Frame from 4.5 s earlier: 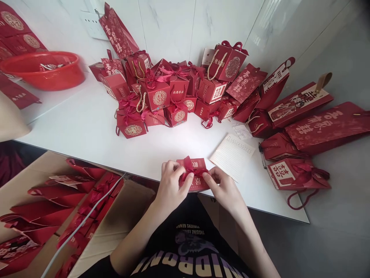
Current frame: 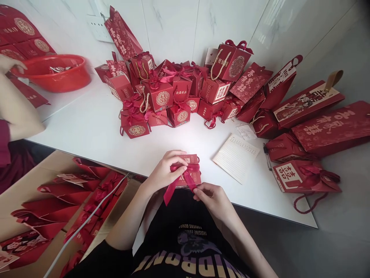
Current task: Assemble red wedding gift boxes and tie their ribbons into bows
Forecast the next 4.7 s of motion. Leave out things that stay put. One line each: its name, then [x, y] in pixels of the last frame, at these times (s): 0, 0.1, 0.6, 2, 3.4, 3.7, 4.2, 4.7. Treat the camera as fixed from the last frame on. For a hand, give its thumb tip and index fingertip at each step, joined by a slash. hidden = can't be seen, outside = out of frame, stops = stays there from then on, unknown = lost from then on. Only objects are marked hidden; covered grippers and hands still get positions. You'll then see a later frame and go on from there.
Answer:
left hand: [185, 166]/[187, 168] [185, 166]/[187, 168] [185, 168]/[185, 169] [190, 169]/[190, 170] [192, 170]/[190, 171] [192, 169]/[190, 170] [191, 170]/[191, 170] [185, 162]/[185, 156]
right hand: [193, 188]/[193, 197] [194, 188]/[195, 198] [200, 195]/[202, 206] [186, 198]/[178, 209] [206, 197]/[209, 213] [188, 210]/[183, 214] [180, 205]/[176, 220] [220, 170]/[218, 181]

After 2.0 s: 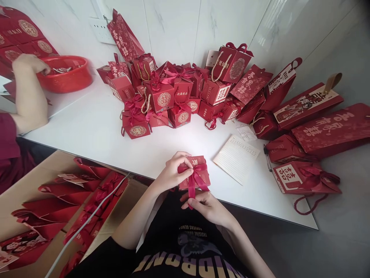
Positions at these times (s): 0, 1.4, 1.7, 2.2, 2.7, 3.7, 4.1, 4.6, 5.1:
left hand: [191, 169]/[191, 171] [192, 170]/[191, 171] [193, 170]/[191, 171] [192, 170]/[191, 170] [186, 162]/[186, 157] [180, 166]/[177, 176] [180, 165]/[177, 175] [191, 175]/[181, 170] [184, 178]/[179, 174]
right hand: [187, 198]/[179, 209] [207, 197]/[210, 213] [189, 210]/[183, 214] [181, 205]/[177, 220] [221, 171]/[219, 181] [204, 163]/[208, 173] [205, 164]/[209, 172] [198, 167]/[201, 165] [195, 170]/[196, 166]

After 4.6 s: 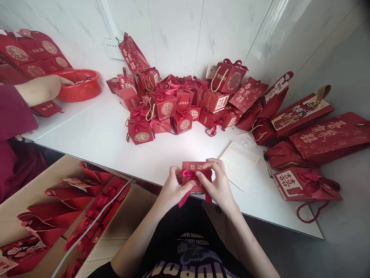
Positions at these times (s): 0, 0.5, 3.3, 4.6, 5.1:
red gift box with gold characters and ribbon bow: [195, 177] [195, 177] [202, 188] [137, 207] [136, 221]
left hand: [193, 180]/[183, 174] [186, 182]/[182, 178] [193, 214]/[198, 200] [150, 241]/[166, 241] [160, 271]/outside
right hand: [200, 171]/[203, 170] [197, 175]/[198, 171] [199, 190]/[212, 160] [143, 227]/[176, 157] [145, 225]/[184, 159]

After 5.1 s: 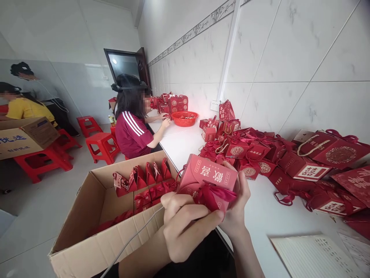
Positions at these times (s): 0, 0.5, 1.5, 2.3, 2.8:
red gift box with gold characters and ribbon bow: [208, 184] [212, 185] [194, 176] [154, 176] [122, 183]
left hand: [211, 207]/[221, 210] [215, 209]/[225, 214] [121, 244]/[111, 260] [143, 193]/[145, 154] [106, 172]/[121, 180]
right hand: [201, 198]/[243, 173] [205, 197]/[248, 173] [214, 165]/[190, 168] [155, 192]/[168, 158] [185, 189]/[193, 177]

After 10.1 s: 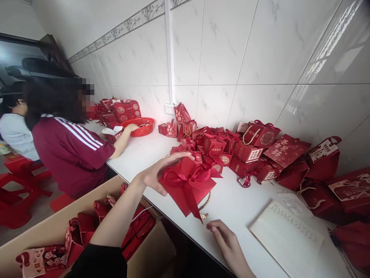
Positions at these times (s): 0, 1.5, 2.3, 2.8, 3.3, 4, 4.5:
red gift box with round gold emblem, rope handle and ribbon: [186, 185] [197, 214] [204, 213] [206, 212] [197, 211] [194, 209] [191, 210]
left hand: [169, 197]/[191, 155] [189, 207]/[183, 216] [179, 201]/[174, 210] [168, 191]/[163, 199] [155, 181]/[153, 185] [188, 155]/[196, 159] [163, 148]/[161, 164]
right hand: [212, 224]/[207, 230] [208, 210]/[216, 221] [224, 204]/[226, 216] [247, 198]/[248, 209] [269, 195]/[269, 206] [224, 160]/[223, 164] [244, 157]/[239, 176]

